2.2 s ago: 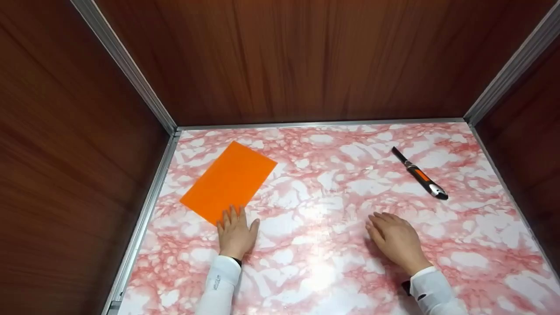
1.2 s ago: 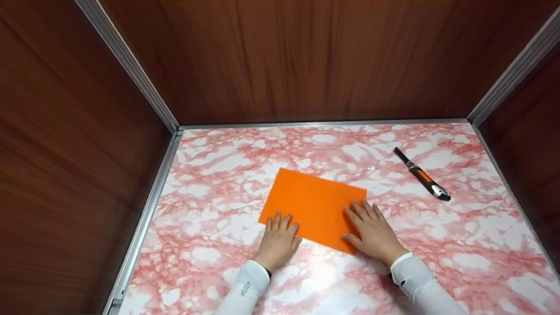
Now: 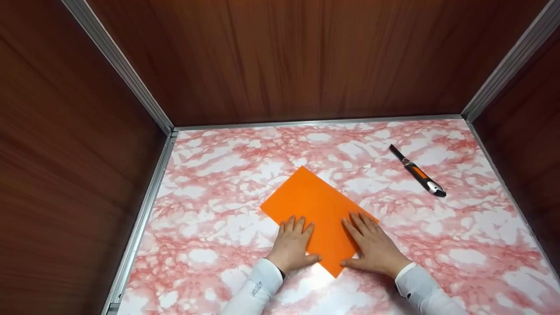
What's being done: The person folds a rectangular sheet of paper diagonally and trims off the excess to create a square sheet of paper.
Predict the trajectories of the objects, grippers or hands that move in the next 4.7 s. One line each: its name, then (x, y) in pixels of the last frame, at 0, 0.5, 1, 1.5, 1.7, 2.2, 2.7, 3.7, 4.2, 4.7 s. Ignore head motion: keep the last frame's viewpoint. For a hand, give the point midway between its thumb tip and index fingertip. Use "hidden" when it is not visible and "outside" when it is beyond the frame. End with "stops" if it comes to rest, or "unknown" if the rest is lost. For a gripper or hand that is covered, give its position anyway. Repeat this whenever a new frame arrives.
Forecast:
orange sheet of paper: (319, 217) (320, 217) (319, 216) (319, 216) (319, 214) (313, 202) stops
left hand: (322, 236) (322, 241) (320, 236) (309, 227) (307, 225) (304, 208) (307, 207) (318, 214) (328, 230) (328, 226)
right hand: (347, 238) (346, 241) (347, 235) (363, 223) (366, 221) (368, 214) (364, 206) (353, 216) (356, 211) (359, 212)

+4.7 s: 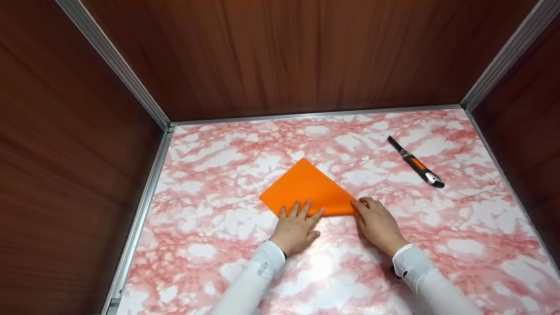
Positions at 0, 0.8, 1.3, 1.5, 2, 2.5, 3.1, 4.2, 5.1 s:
left hand: (326, 218) (323, 217) (327, 217) (326, 216) (324, 211) (320, 206) (319, 206) (323, 205) (325, 205)
right hand: (357, 204) (358, 207) (357, 207) (358, 206) (363, 204) (359, 207) (365, 202) (362, 207) (368, 205)

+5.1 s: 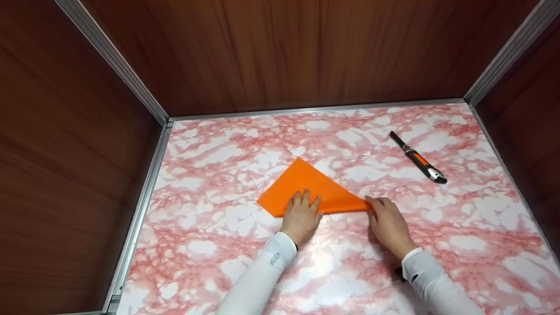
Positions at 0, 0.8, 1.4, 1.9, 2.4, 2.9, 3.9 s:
right hand: (370, 201) (368, 206) (368, 206) (369, 207) (369, 207) (356, 206) (326, 220)

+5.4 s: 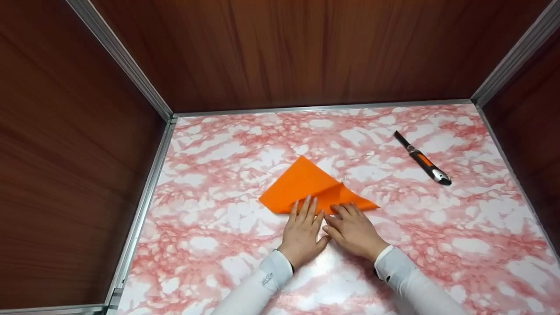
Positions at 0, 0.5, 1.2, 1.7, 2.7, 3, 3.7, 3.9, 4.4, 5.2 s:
right hand: (329, 218) (328, 218) (329, 219) (329, 220) (329, 220) (330, 218) (342, 217) (350, 217) (367, 217) (385, 214)

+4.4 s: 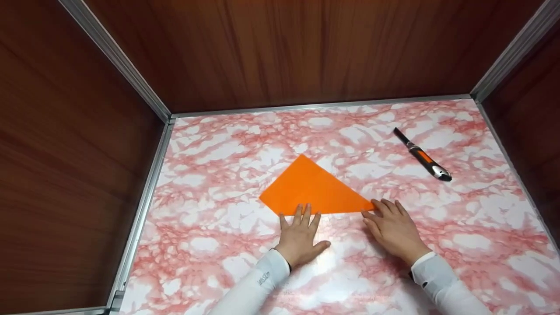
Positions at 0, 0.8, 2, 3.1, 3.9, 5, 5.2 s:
orange sheet of paper: (312, 189) hidden (312, 189) (316, 187) (321, 191) (322, 201) (322, 201)
right hand: (367, 214) (386, 211) (344, 218) (351, 230) (334, 245) (345, 202) (345, 202)

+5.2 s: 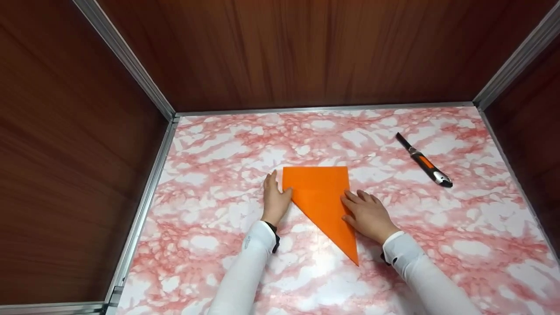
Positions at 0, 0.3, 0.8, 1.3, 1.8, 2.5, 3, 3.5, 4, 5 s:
orange sheet of paper: (323, 203) (324, 201) (328, 194) (329, 182) (331, 179) (334, 187) (336, 195) (333, 196) (331, 196) (327, 192)
left hand: (288, 177) (291, 179) (296, 178) (293, 168) (294, 173) (294, 170) (291, 170) (294, 171) (294, 169) (293, 166)
right hand: (345, 205) (346, 205) (360, 181) (358, 165) (362, 166) (365, 168) (366, 165) (364, 168) (358, 167) (358, 171)

